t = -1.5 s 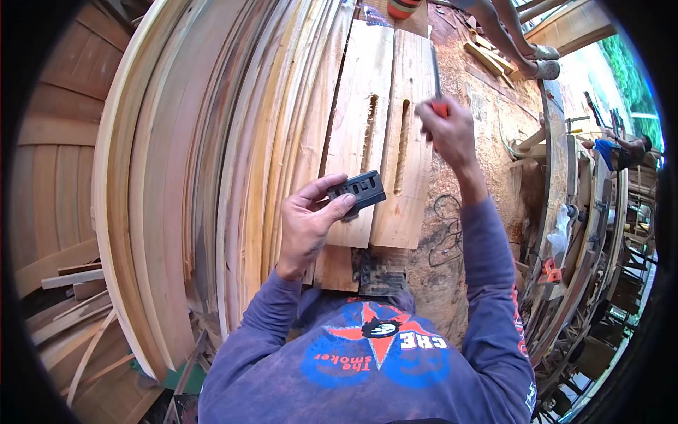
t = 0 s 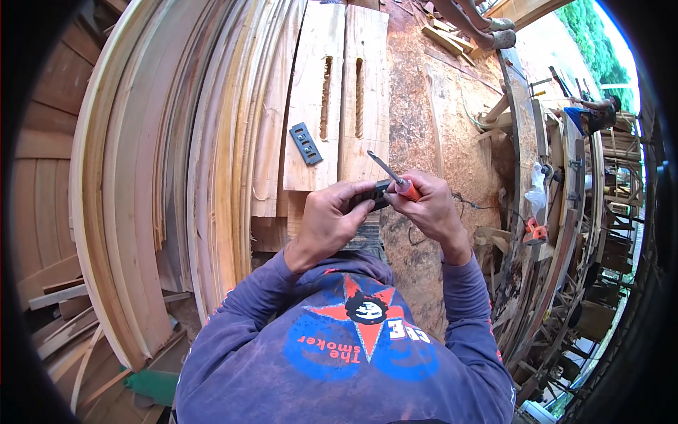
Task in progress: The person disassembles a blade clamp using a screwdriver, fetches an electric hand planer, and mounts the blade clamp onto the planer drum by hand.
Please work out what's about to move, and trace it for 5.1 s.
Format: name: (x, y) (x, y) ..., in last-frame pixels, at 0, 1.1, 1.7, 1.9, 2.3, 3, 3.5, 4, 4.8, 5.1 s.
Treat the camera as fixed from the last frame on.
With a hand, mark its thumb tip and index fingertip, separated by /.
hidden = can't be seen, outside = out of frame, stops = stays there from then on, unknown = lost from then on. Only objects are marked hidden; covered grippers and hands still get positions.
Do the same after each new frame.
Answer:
dark slotted blade clamp: (373, 195) (378, 187) (378, 178) (379, 178) (382, 179) (384, 185) (372, 173) (367, 162) (378, 165) (382, 171)
orange-handled screwdriver: (400, 183) (413, 175) (411, 179) (419, 177) (418, 173) (425, 172) (410, 163) (390, 168) (401, 185) (407, 195)
left hand: (370, 207)/(374, 184) (373, 204)/(379, 184) (372, 197)/(373, 176) (375, 197)/(374, 175) (372, 200)/(374, 179) (377, 203)/(382, 184) (372, 187)/(371, 165) (368, 175)/(363, 152) (374, 187)/(366, 160) (374, 196)/(367, 167)
right hand: (391, 197)/(394, 189) (396, 192)/(397, 187) (398, 187)/(398, 178) (398, 188)/(397, 183) (398, 188)/(399, 182) (403, 190)/(404, 186) (389, 175)/(388, 171) (386, 168)/(387, 155) (396, 177)/(401, 167) (401, 188)/(408, 170)

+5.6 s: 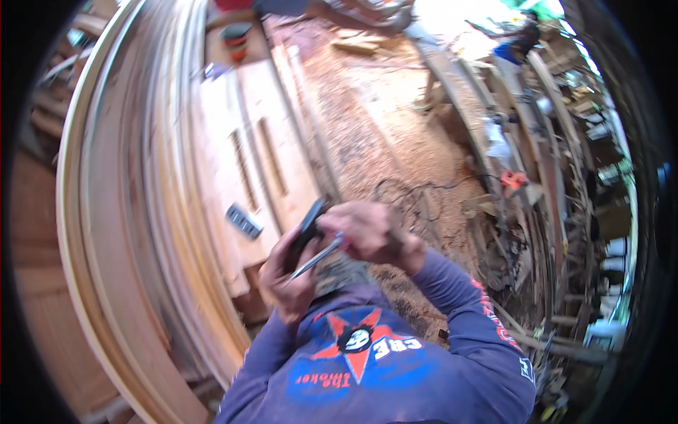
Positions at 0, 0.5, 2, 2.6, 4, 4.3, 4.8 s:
orange-handled screwdriver: (338, 243) (327, 241) (353, 242) (334, 237) (325, 232) (323, 235) (327, 231)
left hand: (314, 245)/(297, 225) (306, 244)/(291, 225) (324, 245)/(313, 223) (311, 245)/(298, 224) (307, 240)/(292, 220) stops
right hand: (333, 236)/(326, 220) (330, 237)/(324, 221) (344, 233)/(339, 219) (334, 235)/(329, 221) (321, 235)/(322, 216) (315, 237)/(315, 217) (316, 227)/(320, 212)

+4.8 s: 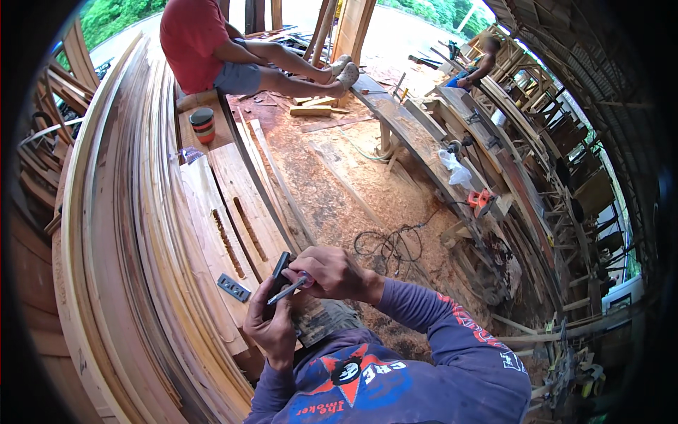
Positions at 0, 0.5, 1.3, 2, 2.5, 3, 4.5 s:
dark slotted blade clamp: (279, 276) (279, 275) (274, 275) (279, 271) (253, 274) (256, 277) (287, 290)
orange-handled screwdriver: (302, 281) (299, 283) (293, 278) (295, 272) (334, 255) (313, 271) (342, 304)
left hand: (286, 293)/(270, 276) (286, 292)/(271, 276) (282, 289)/(269, 274) (287, 289)/(277, 275) (256, 280)/(240, 269) (264, 292)/(244, 278) (289, 301)/(275, 282)
right hand: (292, 280)/(293, 266) (298, 284)/(292, 268) (291, 282)/(290, 268) (293, 282)/(297, 268) (339, 280)/(327, 245) (348, 276)/(325, 265) (356, 303)/(347, 308)

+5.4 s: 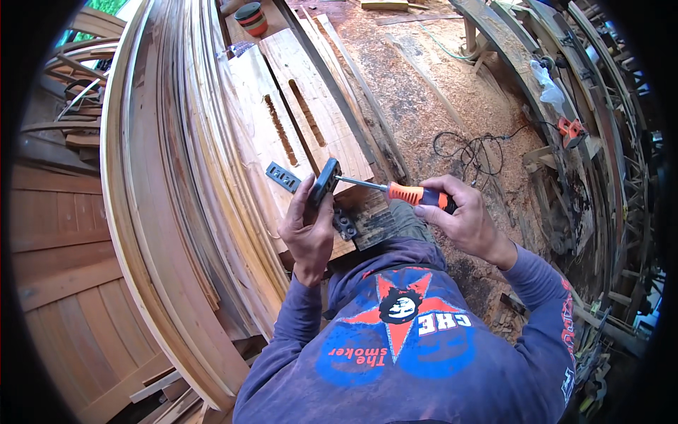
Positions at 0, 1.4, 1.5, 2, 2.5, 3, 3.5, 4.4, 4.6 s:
dark slotted blade clamp: (324, 184) (329, 183) (330, 182) (325, 184) (334, 192) (342, 197) (337, 196) (281, 171) (271, 164)
orange-handled screwdriver: (393, 191) (393, 191) (395, 189) (388, 187) (397, 203) (389, 153) (391, 188) (308, 59) (297, 58)
left hand: (330, 198)/(313, 175) (331, 196)/(313, 175) (331, 196)/(315, 175) (326, 196)/(314, 177) (335, 203)/(325, 184) (327, 201)/(319, 173) (330, 219)/(318, 173) (281, 187)/(267, 162) (271, 181)/(255, 156)
right hand: (420, 210)/(428, 191) (425, 197)/(415, 197) (425, 205)/(426, 185) (415, 206)/(411, 172) (417, 195)/(405, 214) (373, 191)/(379, 168) (365, 209)/(371, 190) (300, 67)/(311, 69) (292, 63)/(302, 63)

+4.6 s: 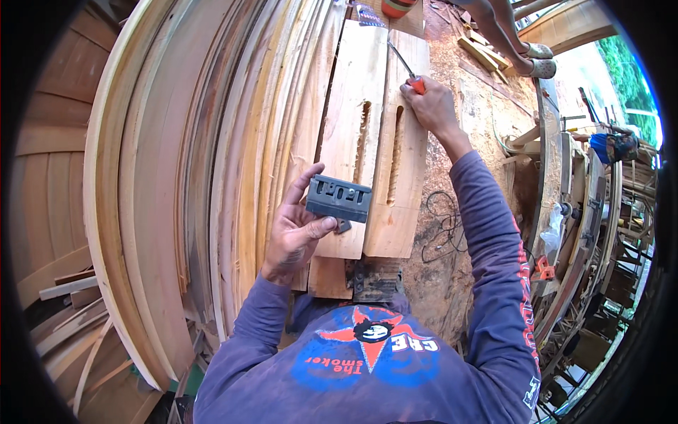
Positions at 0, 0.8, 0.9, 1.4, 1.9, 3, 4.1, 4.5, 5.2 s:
dark slotted blade clamp: (338, 199) (373, 224) (387, 233) (407, 259) (406, 261) (402, 253) (400, 251) (408, 250) (406, 250)
orange-handled screwdriver: (414, 82) (441, 235) (448, 245) (461, 271) (444, 295) (441, 250) (421, 274) (420, 289) (414, 286)
left hand: (334, 225)/(319, 167) (336, 205)/(357, 194) (352, 212)/(372, 203) (377, 245)/(393, 228) (405, 284)/(402, 243) (406, 266)/(412, 244) (398, 267)/(399, 243) stops
right hand: (406, 83)/(413, 89) (414, 227)/(408, 224) (423, 236)/(418, 231) (440, 260)/(436, 254) (429, 280)/(432, 273) (424, 250)/(427, 250) (408, 265)/(415, 258) (412, 271)/(419, 257) (411, 265)/(417, 259)

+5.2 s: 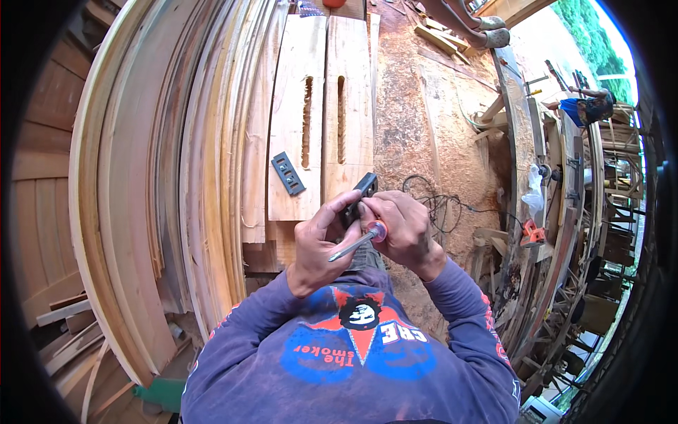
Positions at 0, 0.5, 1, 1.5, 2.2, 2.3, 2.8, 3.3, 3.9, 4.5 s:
dark slotted blade clamp: (359, 197) (342, 190) (335, 192) (344, 198) (360, 220) (365, 224) (362, 229) (357, 225) (353, 223) (368, 231)
orange-handled screwdriver: (373, 232) (410, 196) (406, 245) (407, 252) (418, 273) (419, 283) (396, 281) (387, 278) (374, 282) (389, 295)
left hand: (360, 223)/(355, 193) (342, 205)/(332, 182) (333, 212)/(322, 189) (340, 216)/(328, 193) (359, 238)/(357, 222) (360, 242)/(360, 228) (352, 244)/(360, 233) (346, 237)/(353, 226) (339, 234)/(349, 224) (354, 245)/(364, 237)
right hand: (365, 210)/(369, 202) (398, 213)/(406, 206) (432, 269)/(430, 253) (434, 277)/(431, 260) (437, 286)/(433, 266) (439, 293)/(422, 276) (416, 277)/(398, 284) (402, 285)/(389, 284) (390, 287)/(368, 289) (397, 304)/(383, 297)

